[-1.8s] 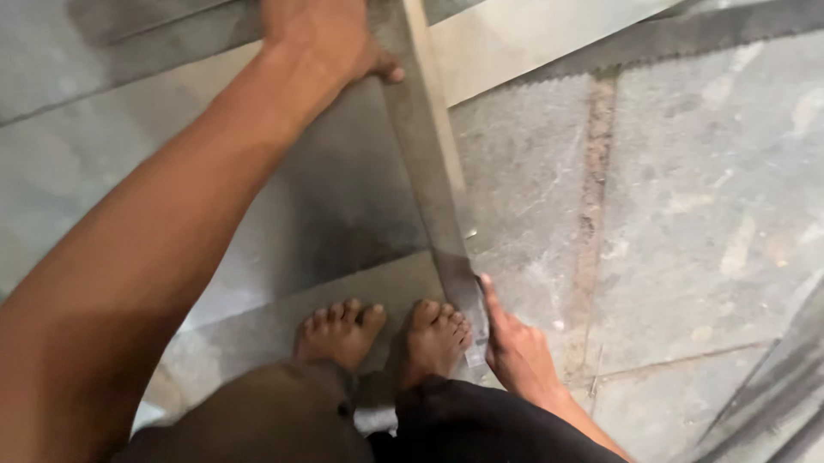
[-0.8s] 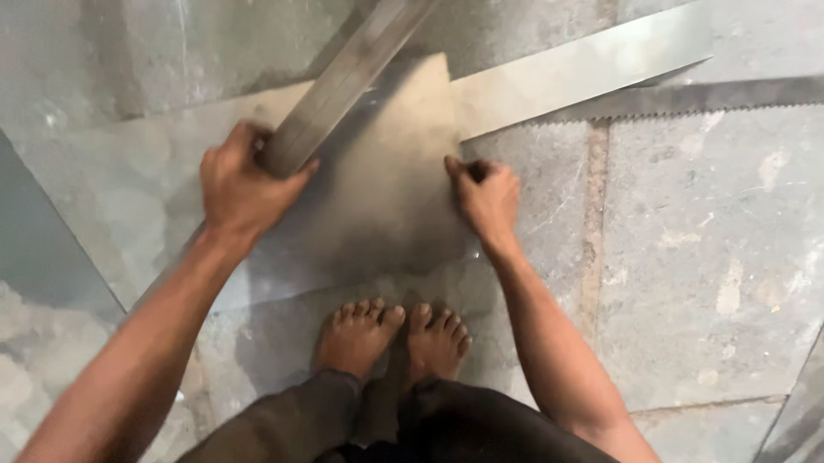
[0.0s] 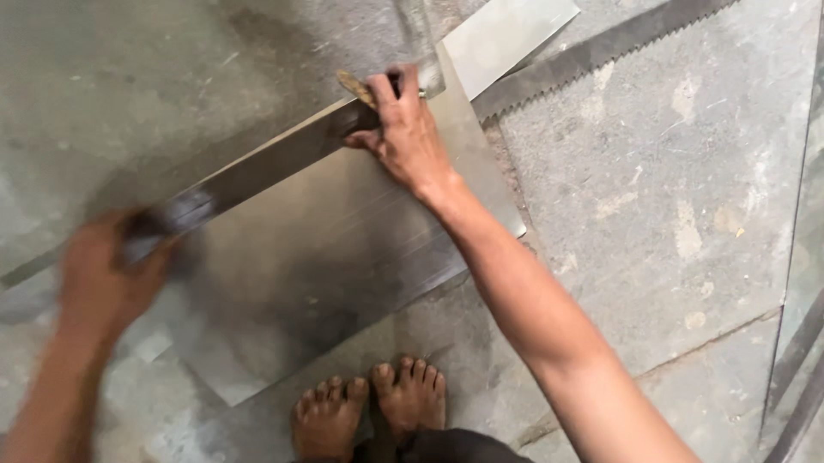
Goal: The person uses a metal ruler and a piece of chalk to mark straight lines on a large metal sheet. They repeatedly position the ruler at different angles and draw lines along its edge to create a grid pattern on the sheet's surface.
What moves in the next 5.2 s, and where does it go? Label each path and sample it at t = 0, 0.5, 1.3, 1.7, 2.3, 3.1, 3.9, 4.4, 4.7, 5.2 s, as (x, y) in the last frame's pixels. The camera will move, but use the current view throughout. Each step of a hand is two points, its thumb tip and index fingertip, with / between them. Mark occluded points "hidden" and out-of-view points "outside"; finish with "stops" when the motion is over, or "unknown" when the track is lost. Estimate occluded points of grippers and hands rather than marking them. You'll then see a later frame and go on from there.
L-shaped steel ruler: (238, 184) (244, 187) (315, 151) (321, 159) (313, 167) (315, 160) (307, 146) (325, 242) (326, 250) (379, 212)
small yellowish marking tool (chalk/scriber): (363, 90) (357, 92) (316, 209) (303, 217) (309, 206) (295, 210) (397, 91) (406, 185) (403, 193) (391, 238)
left hand: (177, 238)/(153, 218) (348, 402)/(340, 400) (226, 225)/(208, 208) (251, 230)/(224, 221) (254, 230)/(225, 225) (247, 226)/(228, 224) (229, 212)/(209, 200) (247, 298)/(223, 279) (240, 315)/(214, 293) (273, 281)/(262, 261)
right hand: (347, 140)/(364, 77) (352, 142)/(371, 84) (317, 218)/(315, 191) (308, 222)/(306, 204) (314, 214)/(309, 195) (298, 220)/(296, 203) (377, 141)/(386, 81) (398, 219)/(413, 171) (400, 227)/(414, 179) (397, 249)/(390, 219)

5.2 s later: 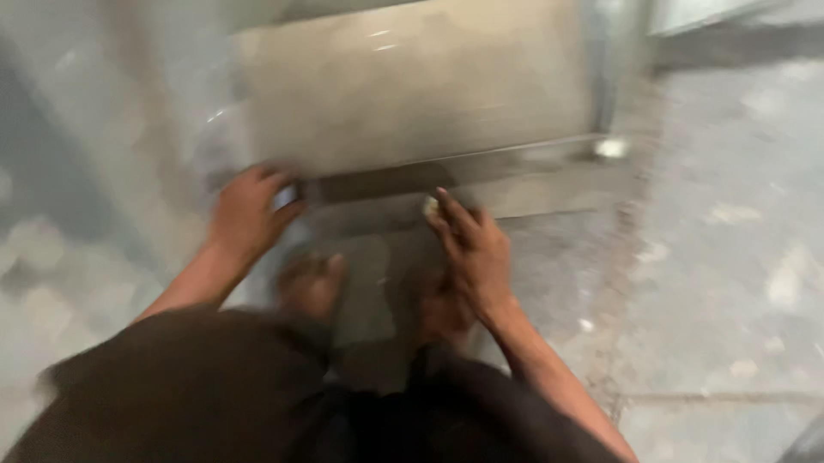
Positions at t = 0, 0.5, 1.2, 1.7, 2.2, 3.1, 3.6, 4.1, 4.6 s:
L-shaped steel ruler: (431, 175) (421, 179) (414, 181) (419, 191) (424, 190) (395, 49) (579, 55) (434, 183) (448, 205)
rectangular metal sheet: (431, 109) (431, 109) (431, 109) (431, 109) (431, 109) (465, 96) (519, 112) stops
small yellowish marking tool (chalk/scriber): (434, 208) (404, 218) (405, 216) (393, 230) (394, 229) (705, 123) (564, 234) (540, 357) (531, 388)
left hand: (302, 209)/(297, 185) (333, 215)/(317, 197) (333, 216)/(318, 199) (337, 226)/(320, 210) (337, 227)/(322, 212) (264, 189)/(232, 163) (574, 165)/(566, 102) (347, 63)/(345, 44) unknown
right hand: (436, 222)/(440, 188) (405, 227)/(405, 207) (407, 235)/(413, 222) (396, 238)/(393, 219) (394, 241)/(399, 225) (656, 123)/(701, 141) (516, 239)/(593, 197) (507, 351)/(552, 333) (514, 376)/(546, 363)

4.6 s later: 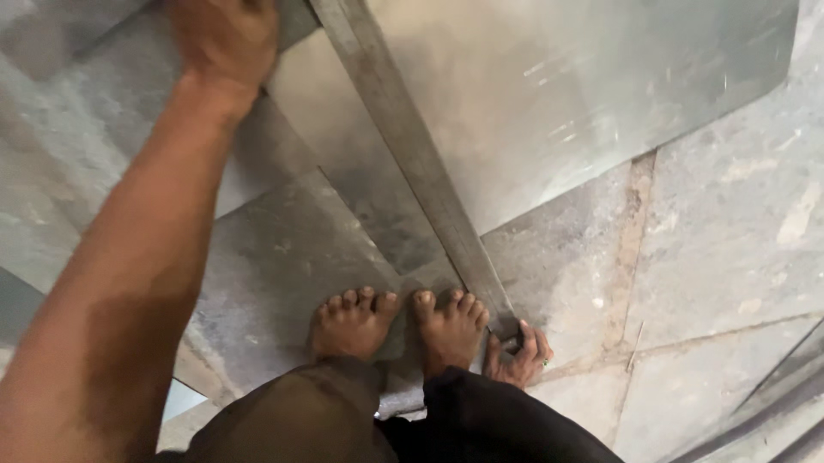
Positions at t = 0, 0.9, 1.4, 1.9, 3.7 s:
L-shaped steel ruler: (415, 161) (399, 138) (399, 109) (397, 116) (400, 140)
small yellowish marking tool (chalk/scriber): (510, 347) (512, 336) (509, 204) (477, 239) (499, 331)
right hand: (493, 336)/(524, 324) (497, 329)/(528, 318) (493, 219)/(490, 180) (483, 231)/(455, 174) (486, 321)/(515, 302)

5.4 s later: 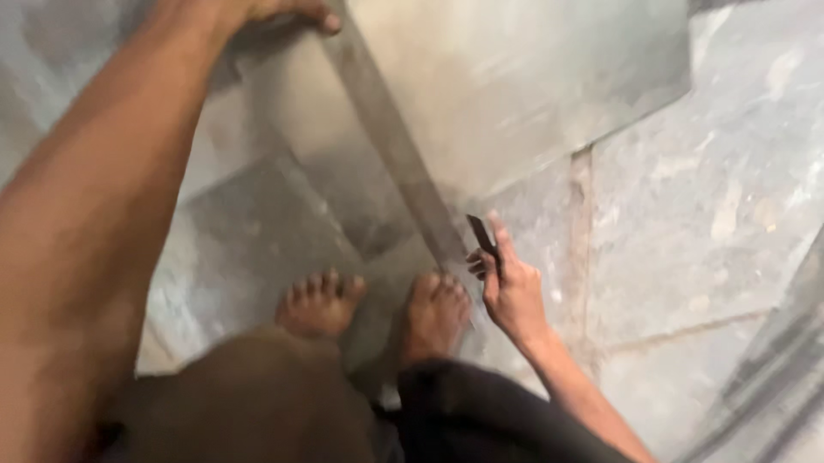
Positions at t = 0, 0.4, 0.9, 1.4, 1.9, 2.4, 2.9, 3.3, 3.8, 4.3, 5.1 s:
L-shaped steel ruler: hidden (573, 157) (356, 146) (293, 115) (336, 67) (353, 69) (339, 68) (336, 70) (304, 77) (310, 79) (214, 34)
rectangular metal sheet: (470, 90) (470, 90) (451, 75) (342, 76) stops
small yellowish marking tool (chalk/scriber): (484, 239) (527, 245) (693, 64) (587, 169) (563, 168) (535, 162) (493, 102) (490, 96) (463, 123) (468, 97) (434, 250)
right hand: (493, 258)/(501, 224) (537, 225)/(532, 226) (634, 72)/(681, 89) (578, 161)/(581, 150) (554, 169)/(560, 143) (513, 158)/(527, 133) (486, 105)/(501, 83) (486, 103)/(498, 82) (464, 145)/(469, 126) (462, 102)/(473, 88) (439, 254)/(438, 242)

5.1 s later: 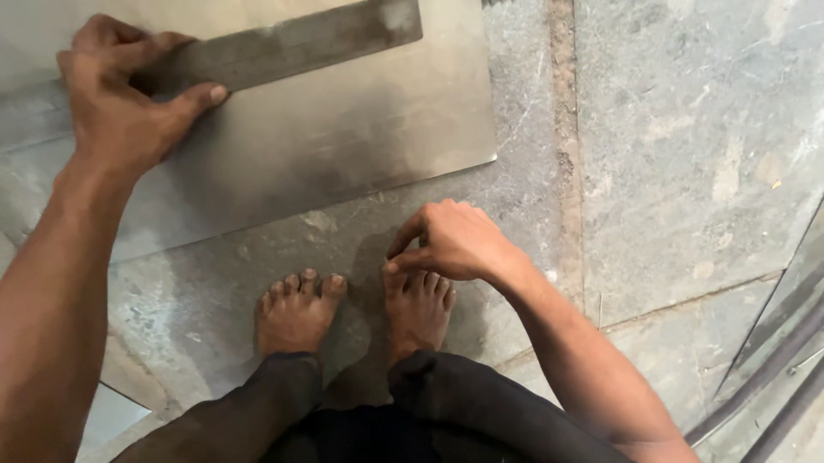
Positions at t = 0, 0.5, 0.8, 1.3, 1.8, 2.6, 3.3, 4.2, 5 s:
L-shaped steel ruler: (116, 87) (159, 101) (140, 104) (112, 120) (120, 115) (150, 102) (250, 127) (249, 142) (245, 141)
small yellowish marking tool (chalk/scriber): (390, 265) (383, 248) (373, 213) (309, 106) (360, 173) (339, 90) (365, 272) (423, 134) (411, 137)
left hand: (219, 100)/(187, 50) (242, 114)/(218, 65) (251, 111)/(223, 60) (242, 110)/(215, 62) (247, 109)/(217, 58) (256, 102)/(227, 55) (341, 133)/(327, 92) (337, 144)/(322, 104) (339, 145)/(324, 103)
right hand: (393, 271)/(397, 253) (386, 259)/(390, 242) (372, 223)/(381, 209) (311, 118)/(313, 93) (344, 146)/(348, 142) (337, 140)/(351, 124) (365, 280)/(369, 264) (418, 141)/(428, 119) (409, 149)/(416, 127)

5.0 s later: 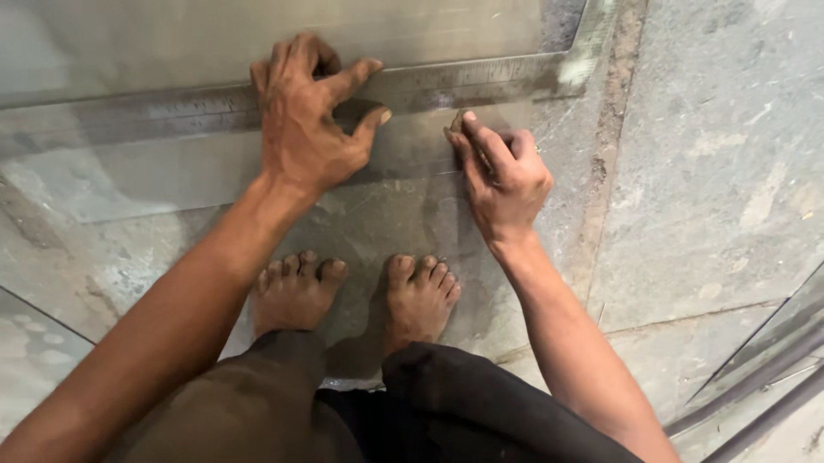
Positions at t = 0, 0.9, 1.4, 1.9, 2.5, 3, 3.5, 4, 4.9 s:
L-shaped steel ruler: (277, 103) (166, 99) (168, 109) (156, 121) (149, 117) (162, 124) (176, 110) (196, 97) (51, 224)
small yellowish marking tool (chalk/scriber): (461, 127) (408, 66) (403, 72) (417, 119) (367, 135) (364, 210) (384, 136) (437, 78) (328, 216)
left hand: (381, 123)/(375, 73) (285, 122)/(266, 69) (262, 135)/(247, 83) (282, 137)/(268, 86) (301, 126)/(284, 74) (296, 123)/(278, 71) (301, 125)/(289, 72) (301, 96)/(280, 33) (108, 240)/(45, 206)
right hand: (456, 141)/(470, 118) (369, 114)/(428, 50) (373, 113)/(419, 62) (396, 143)/(429, 90) (369, 147)/(374, 123) (378, 206)/(381, 189) (381, 147)/(389, 123) (412, 120)/(442, 73) (334, 224)/(327, 184)

